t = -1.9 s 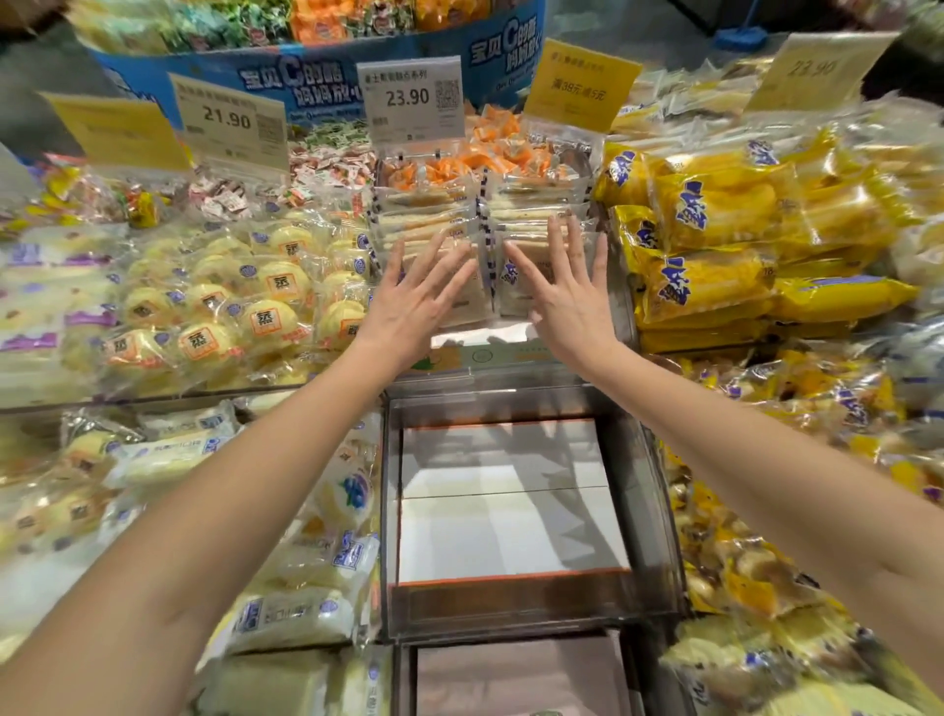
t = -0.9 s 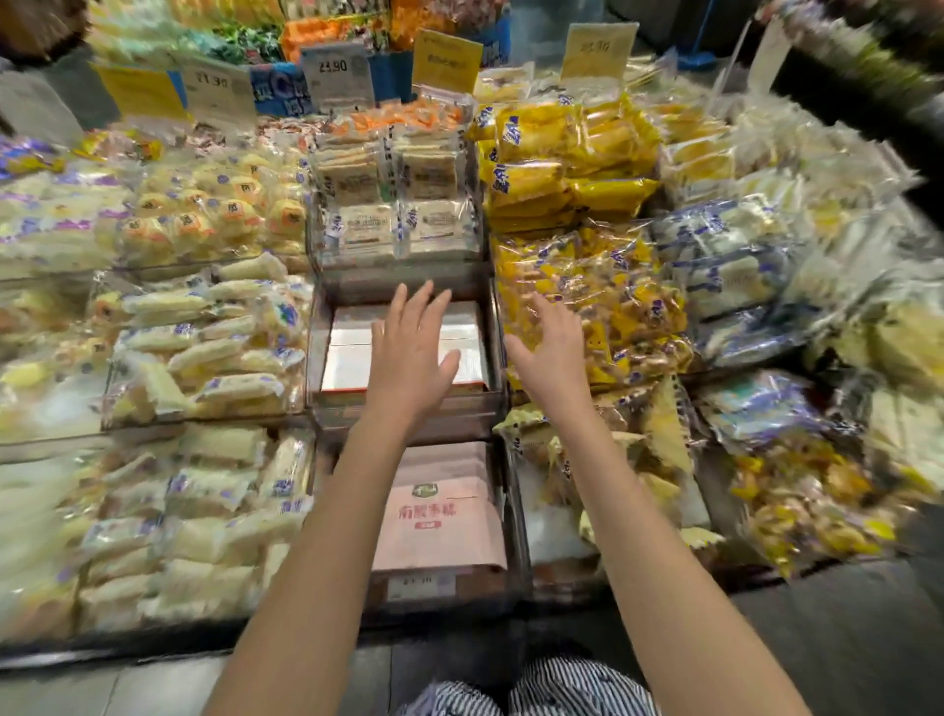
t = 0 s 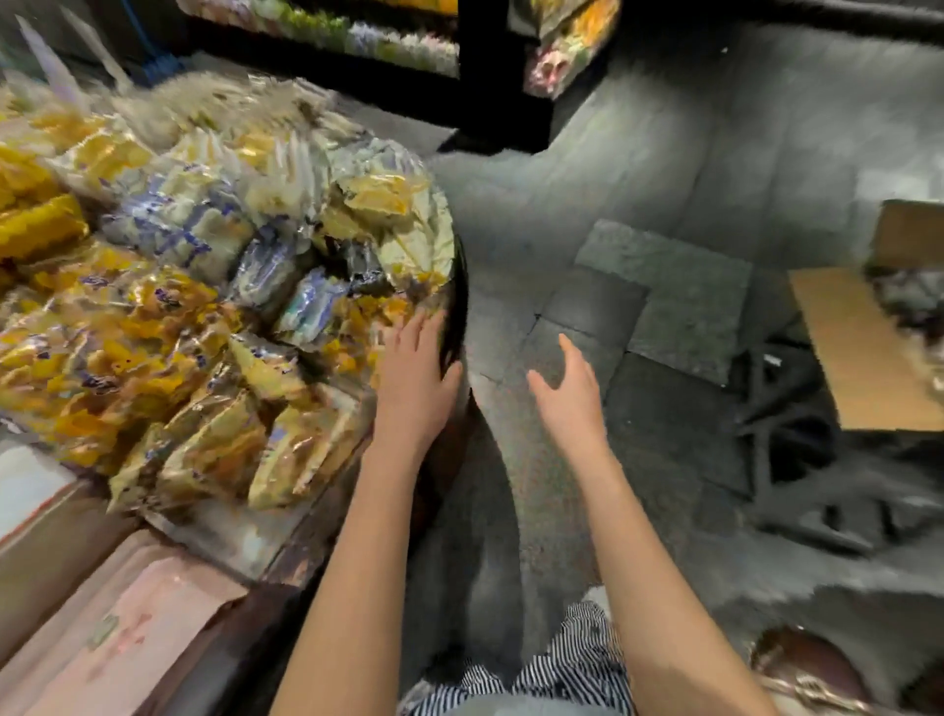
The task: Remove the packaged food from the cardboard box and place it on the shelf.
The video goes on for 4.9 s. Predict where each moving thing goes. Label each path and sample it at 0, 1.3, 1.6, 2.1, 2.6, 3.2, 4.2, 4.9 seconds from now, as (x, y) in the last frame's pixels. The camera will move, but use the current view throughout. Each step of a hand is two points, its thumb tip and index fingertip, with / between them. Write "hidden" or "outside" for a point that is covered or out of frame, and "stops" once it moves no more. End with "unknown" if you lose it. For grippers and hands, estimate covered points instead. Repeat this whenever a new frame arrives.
beige toast packet in clear wrap: hidden outside outside outside outside outside (851, 251) (589, 259)
beige toast packet in clear wrap: hidden outside outside outside outside outside outside (645, 224)
left hand: (454, 360)/(432, 308) outside outside outside outside outside (848, 242)/(831, 215) (581, 250)/(543, 231)
right hand: (531, 372)/(563, 336) outside outside outside outside outside outside (650, 213)/(641, 192)

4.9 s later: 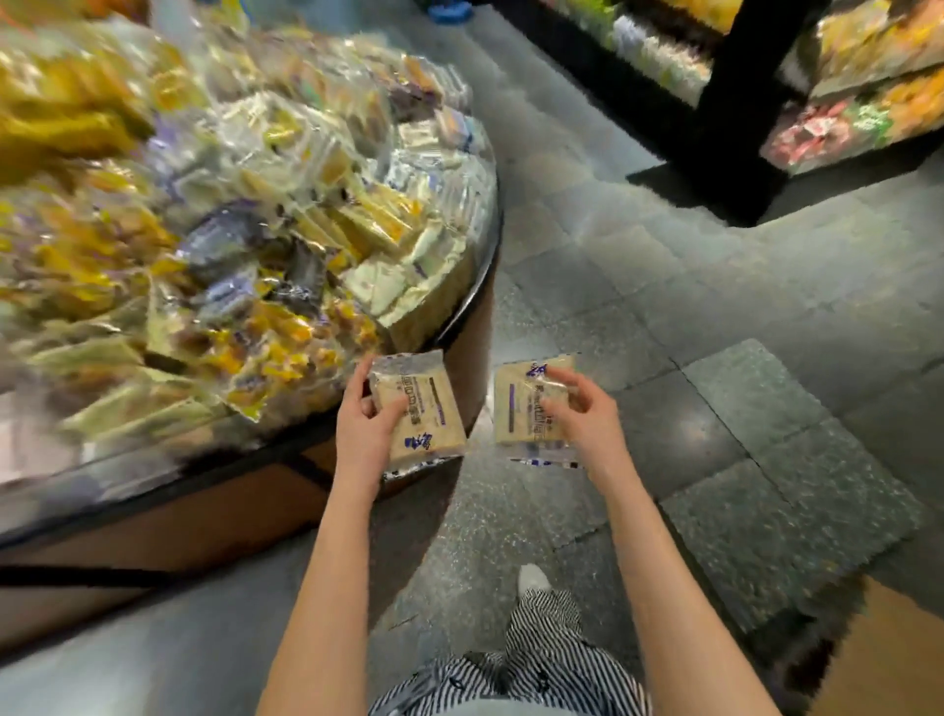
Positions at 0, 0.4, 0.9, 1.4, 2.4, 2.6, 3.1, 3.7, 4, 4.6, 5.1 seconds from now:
beige toast packet in clear wrap: (417, 410) (225, 402) (54, 396) outside outside outside outside outside outside outside outside
beige toast packet in clear wrap: (534, 409) (326, 351) (147, 313) outside outside outside outside outside outside outside outside
left hand: (402, 397)/(373, 352) (192, 387)/(143, 360) (11, 388)/outside outside outside outside outside outside outside outside outside
right hand: (540, 401)/(540, 370) (324, 334)/(310, 309) (135, 294)/(129, 275) outside outside outside outside outside outside outside outside

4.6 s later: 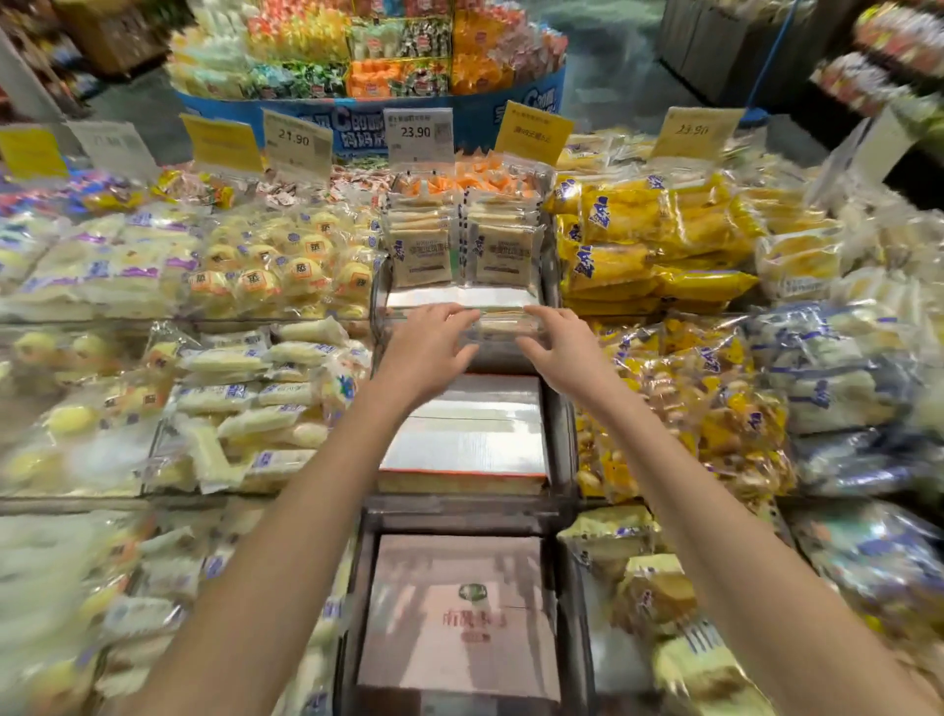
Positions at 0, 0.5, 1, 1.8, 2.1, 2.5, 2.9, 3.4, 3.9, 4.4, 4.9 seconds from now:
left hand: (475, 339)/(479, 303) (681, 572)/(675, 517) outside unknown
right hand: (519, 338)/(526, 305) (755, 635)/(791, 598) outside unknown

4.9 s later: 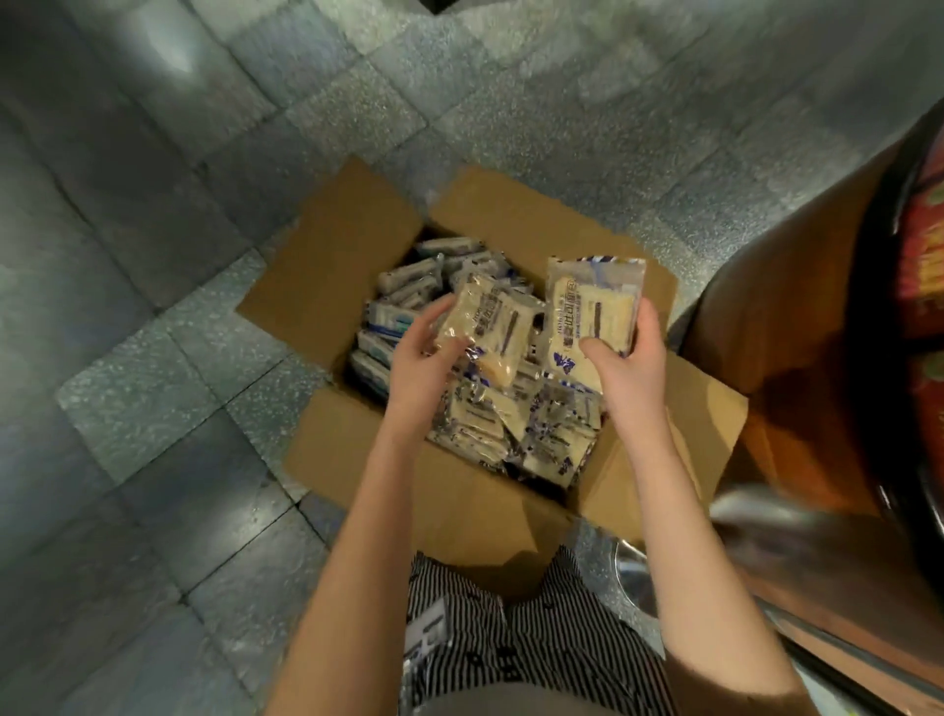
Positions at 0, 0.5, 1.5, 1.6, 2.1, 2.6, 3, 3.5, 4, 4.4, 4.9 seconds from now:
beige toast packet in clear wrap: (490, 328) (363, 572) hidden hidden hidden hidden hidden hidden hidden hidden hidden
beige toast packet in clear wrap: (590, 325) (514, 436) hidden hidden hidden hidden hidden hidden hidden hidden hidden
left hand: (467, 334)/(461, 299) (345, 604)/(304, 563) unknown
right hand: (582, 341)/(607, 293) (523, 441)/(551, 401) unknown

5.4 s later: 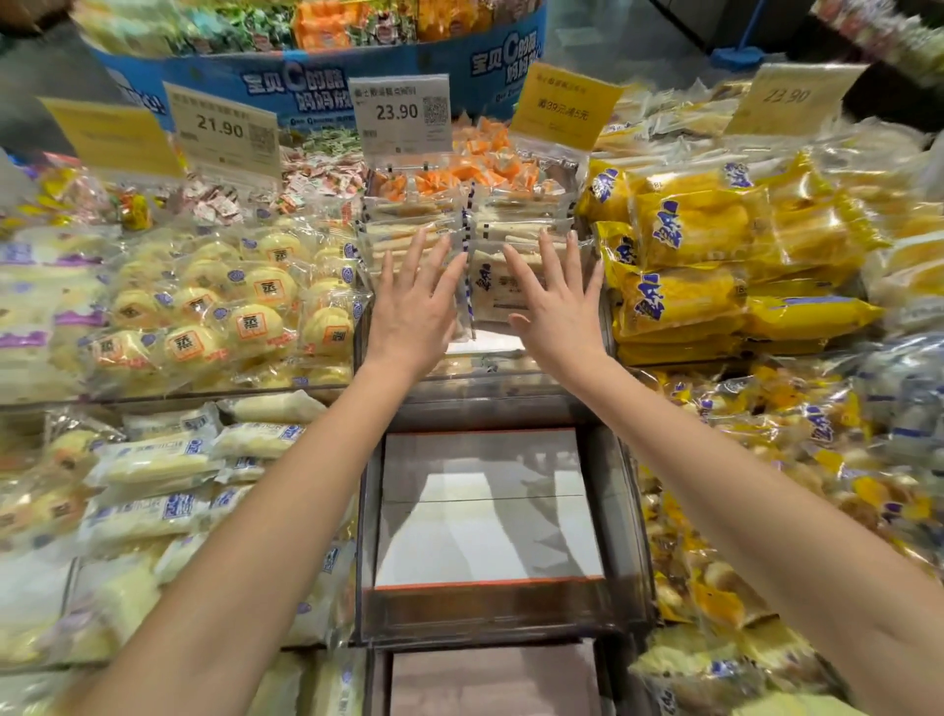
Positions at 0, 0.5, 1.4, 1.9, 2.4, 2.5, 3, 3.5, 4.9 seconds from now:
left hand: (453, 311)/(457, 246) (581, 499)/(577, 426) outside unknown
right hand: (513, 313)/(509, 239) (735, 499)/(736, 438) outside unknown

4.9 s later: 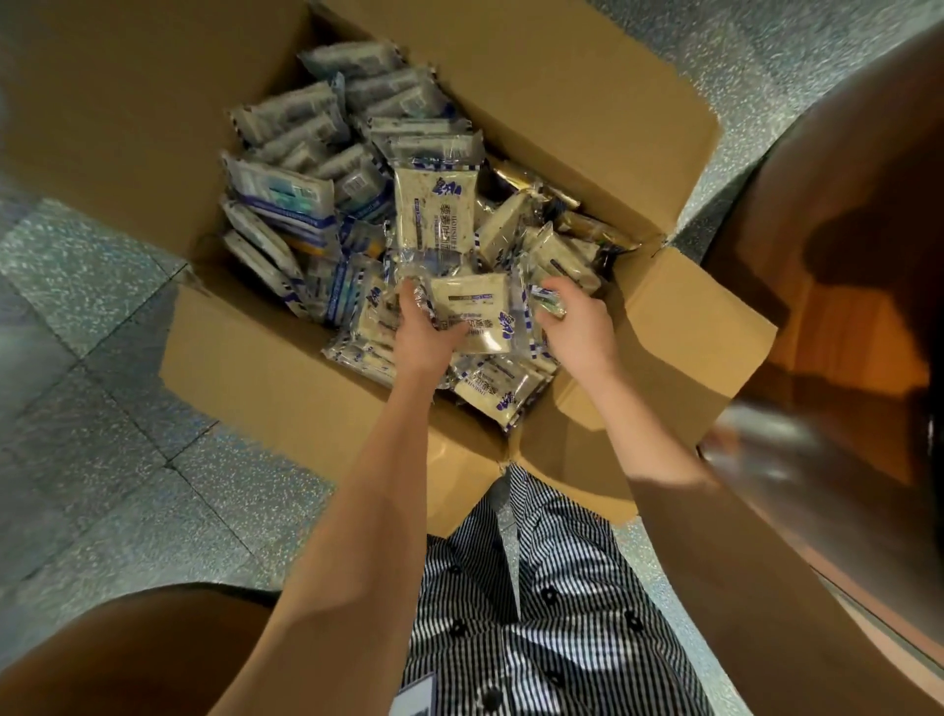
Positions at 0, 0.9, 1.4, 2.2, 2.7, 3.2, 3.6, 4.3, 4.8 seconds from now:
beige toast packet in clear wrap: (469, 310) (485, 427) (333, 484) outside outside outside outside outside outside
beige toast packet in clear wrap: (543, 300) (567, 368) (520, 454) outside outside outside outside outside outside
left hand: (466, 324)/(406, 281) (464, 400)/(464, 366) (303, 433)/(311, 429) outside outside outside outside outside outside
right hand: (543, 309)/(544, 279) (602, 366)/(625, 331) (567, 475)/(613, 434) outside outside outside outside outside outside

